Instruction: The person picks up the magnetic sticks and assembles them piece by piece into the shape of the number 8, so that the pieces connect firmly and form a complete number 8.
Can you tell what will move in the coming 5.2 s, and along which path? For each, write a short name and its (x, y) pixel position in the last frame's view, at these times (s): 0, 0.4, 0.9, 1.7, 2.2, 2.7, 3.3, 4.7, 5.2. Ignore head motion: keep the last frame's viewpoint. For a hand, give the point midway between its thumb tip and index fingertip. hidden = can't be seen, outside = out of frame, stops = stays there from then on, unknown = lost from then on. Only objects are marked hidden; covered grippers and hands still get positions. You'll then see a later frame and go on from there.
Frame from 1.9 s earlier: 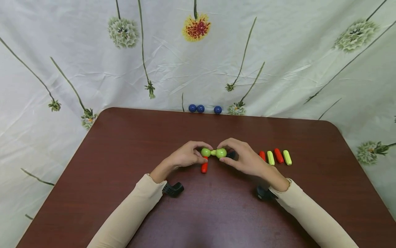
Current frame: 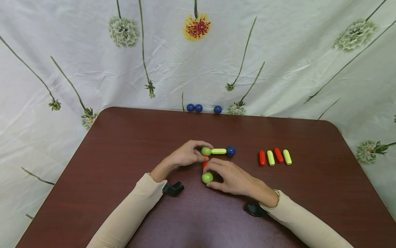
red magnetic stick: (262, 158) (262, 158) (262, 158) (262, 158) (262, 158) (262, 158) (259, 161) (249, 164) (240, 166)
left hand: (202, 155) (203, 155) (203, 156) (202, 159) (198, 164) (200, 167) (202, 173) stops
right hand: (197, 180) (197, 179) (202, 176) (235, 160) (250, 156) (249, 157) (245, 160) (236, 164) (226, 166)

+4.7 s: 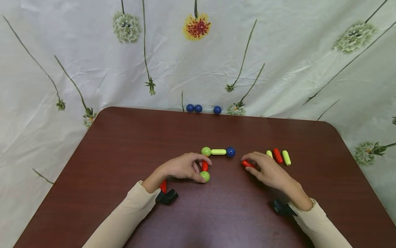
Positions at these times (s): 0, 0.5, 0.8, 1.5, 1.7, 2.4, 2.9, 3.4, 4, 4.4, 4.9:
red magnetic stick: (249, 165) (239, 166) (234, 169) (221, 174) stops
right hand: (235, 165) (226, 166) (221, 169) (208, 174) (207, 176) (207, 177) (207, 176) (208, 176) (224, 168) (242, 158) (262, 152)

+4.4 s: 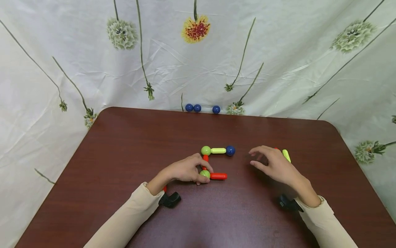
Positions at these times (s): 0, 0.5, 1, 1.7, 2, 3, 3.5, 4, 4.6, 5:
yellow magnetic stick: (286, 156) (286, 156) (286, 157) (289, 155) (283, 152) (250, 159) (236, 164) (232, 165) stops
right hand: (242, 159) (262, 152) (273, 151) (278, 153) (273, 151) (240, 158) (227, 160) stops

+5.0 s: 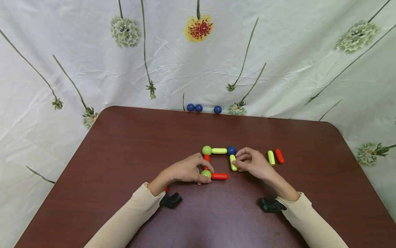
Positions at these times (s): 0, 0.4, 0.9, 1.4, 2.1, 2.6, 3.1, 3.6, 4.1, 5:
blue magnetic ball: (218, 110) (218, 110) (218, 110) (218, 110) (218, 110) (215, 110) (218, 114) (223, 119) (236, 131) (237, 174)
right hand: (227, 160) (227, 161) (230, 154) (222, 126) (207, 110) (207, 109) (208, 113) (214, 119) (226, 133) (227, 175)

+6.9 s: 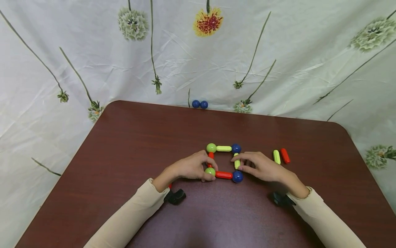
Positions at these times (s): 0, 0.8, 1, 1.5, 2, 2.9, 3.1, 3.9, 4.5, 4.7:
green magnetic ball: (210, 173) (210, 173) (210, 173) (211, 170) (212, 165) stops
green magnetic ball: (211, 148) (211, 148) (211, 148) (212, 146) (213, 141) stops
red magnetic stick: (211, 160) (211, 160) (211, 160) (212, 157) (212, 152) stops
red magnetic stick: (224, 175) (224, 175) (224, 174) (225, 171) (225, 166) stops
blue magnetic ball: (238, 176) (238, 176) (238, 176) (238, 173) (239, 167) stops
left hand: (207, 177) (207, 177) (207, 177) (209, 172) (208, 166) (208, 165) (208, 165) (179, 169) (167, 181) (167, 182)
right hand: (228, 165) (227, 164) (227, 164) (227, 163) (227, 158) (233, 157) (231, 157) (228, 159) stops

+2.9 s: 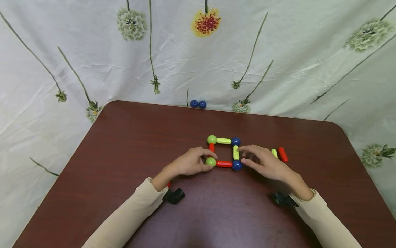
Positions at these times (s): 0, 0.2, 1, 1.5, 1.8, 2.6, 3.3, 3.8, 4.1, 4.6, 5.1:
red magnetic stick: (169, 185) (169, 185) (169, 185) (167, 179) (167, 179) (173, 178) (192, 179) (206, 182) (208, 179) stops
left hand: (207, 164) (207, 165) (178, 168) (165, 180) (166, 181) (169, 180) (187, 181) (200, 184) (203, 182) (203, 180) (200, 175)

